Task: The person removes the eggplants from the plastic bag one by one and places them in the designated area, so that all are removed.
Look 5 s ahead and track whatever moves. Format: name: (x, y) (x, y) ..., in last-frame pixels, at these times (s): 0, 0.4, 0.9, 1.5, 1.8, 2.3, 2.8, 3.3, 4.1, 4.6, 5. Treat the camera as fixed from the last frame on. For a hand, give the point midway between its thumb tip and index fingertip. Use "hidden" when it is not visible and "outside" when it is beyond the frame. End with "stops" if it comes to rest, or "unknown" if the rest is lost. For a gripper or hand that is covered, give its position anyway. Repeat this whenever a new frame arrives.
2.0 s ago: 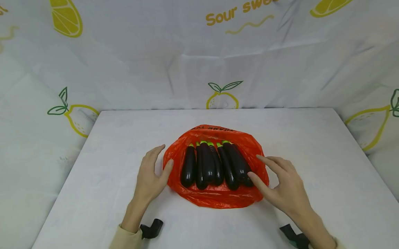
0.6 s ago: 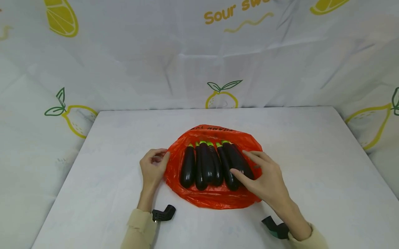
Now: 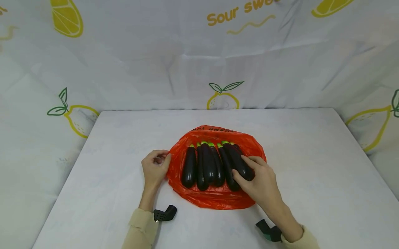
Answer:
dark purple eggplant with green stem: (239, 161) (239, 163) (247, 157) (268, 145) (274, 144) (277, 147) (277, 148) (277, 148) (274, 150) stops
right hand: (242, 166) (245, 167) (256, 164) (279, 153) (284, 151) (286, 153) (287, 155) (286, 156) (283, 155) (281, 153) (269, 153)

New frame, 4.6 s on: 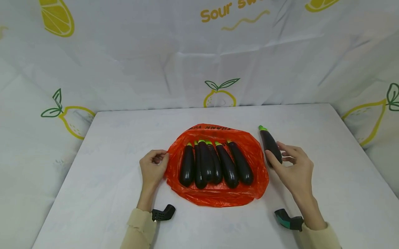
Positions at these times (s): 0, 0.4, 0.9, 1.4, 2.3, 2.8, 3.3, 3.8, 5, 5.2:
right hand: (278, 149) (266, 150) (239, 157) (219, 162) (212, 165) (212, 165) (212, 165) (214, 167) (218, 171) (220, 169)

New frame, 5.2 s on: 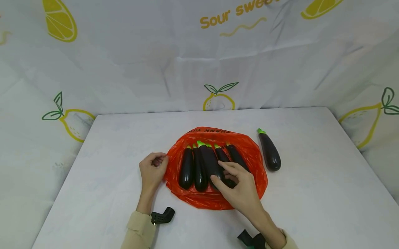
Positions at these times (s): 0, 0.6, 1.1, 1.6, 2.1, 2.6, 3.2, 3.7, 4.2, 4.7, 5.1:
dark purple eggplant with green stem: (211, 163) (217, 157) (226, 152) (243, 143) (262, 139) (278, 138) (284, 144) (284, 147) stops
right hand: (220, 171) (226, 166) (237, 160) (254, 152) (274, 146) (290, 145) (298, 149) (297, 152) (295, 155) stops

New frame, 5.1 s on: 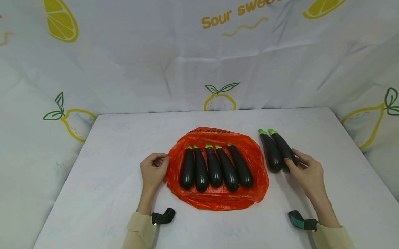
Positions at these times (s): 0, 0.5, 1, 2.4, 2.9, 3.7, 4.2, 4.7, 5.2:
right hand: (296, 155) (298, 152) (289, 152) (249, 166) (245, 169) stops

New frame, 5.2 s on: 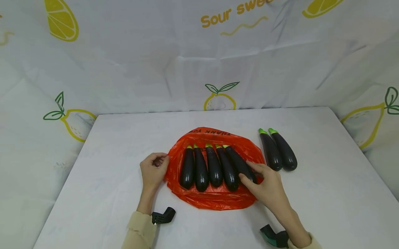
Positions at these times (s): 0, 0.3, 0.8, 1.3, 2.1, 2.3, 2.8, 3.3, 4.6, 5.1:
dark purple eggplant with green stem: (241, 165) (240, 165) (241, 163) (245, 159) (265, 147) (269, 146) (282, 143) (292, 140) (298, 144) (297, 144)
right hand: (248, 169) (248, 171) (249, 169) (253, 166) (275, 156) (278, 155) (290, 150) (302, 146) (309, 149) (309, 149)

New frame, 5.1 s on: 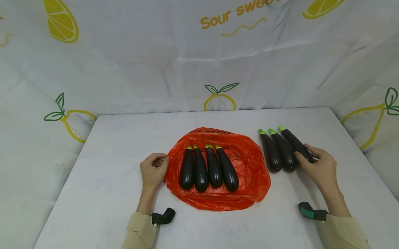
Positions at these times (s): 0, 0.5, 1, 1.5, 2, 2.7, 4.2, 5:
right hand: (308, 150) (309, 151) (308, 150) (309, 149) (298, 150) (280, 156) (243, 165) (233, 170)

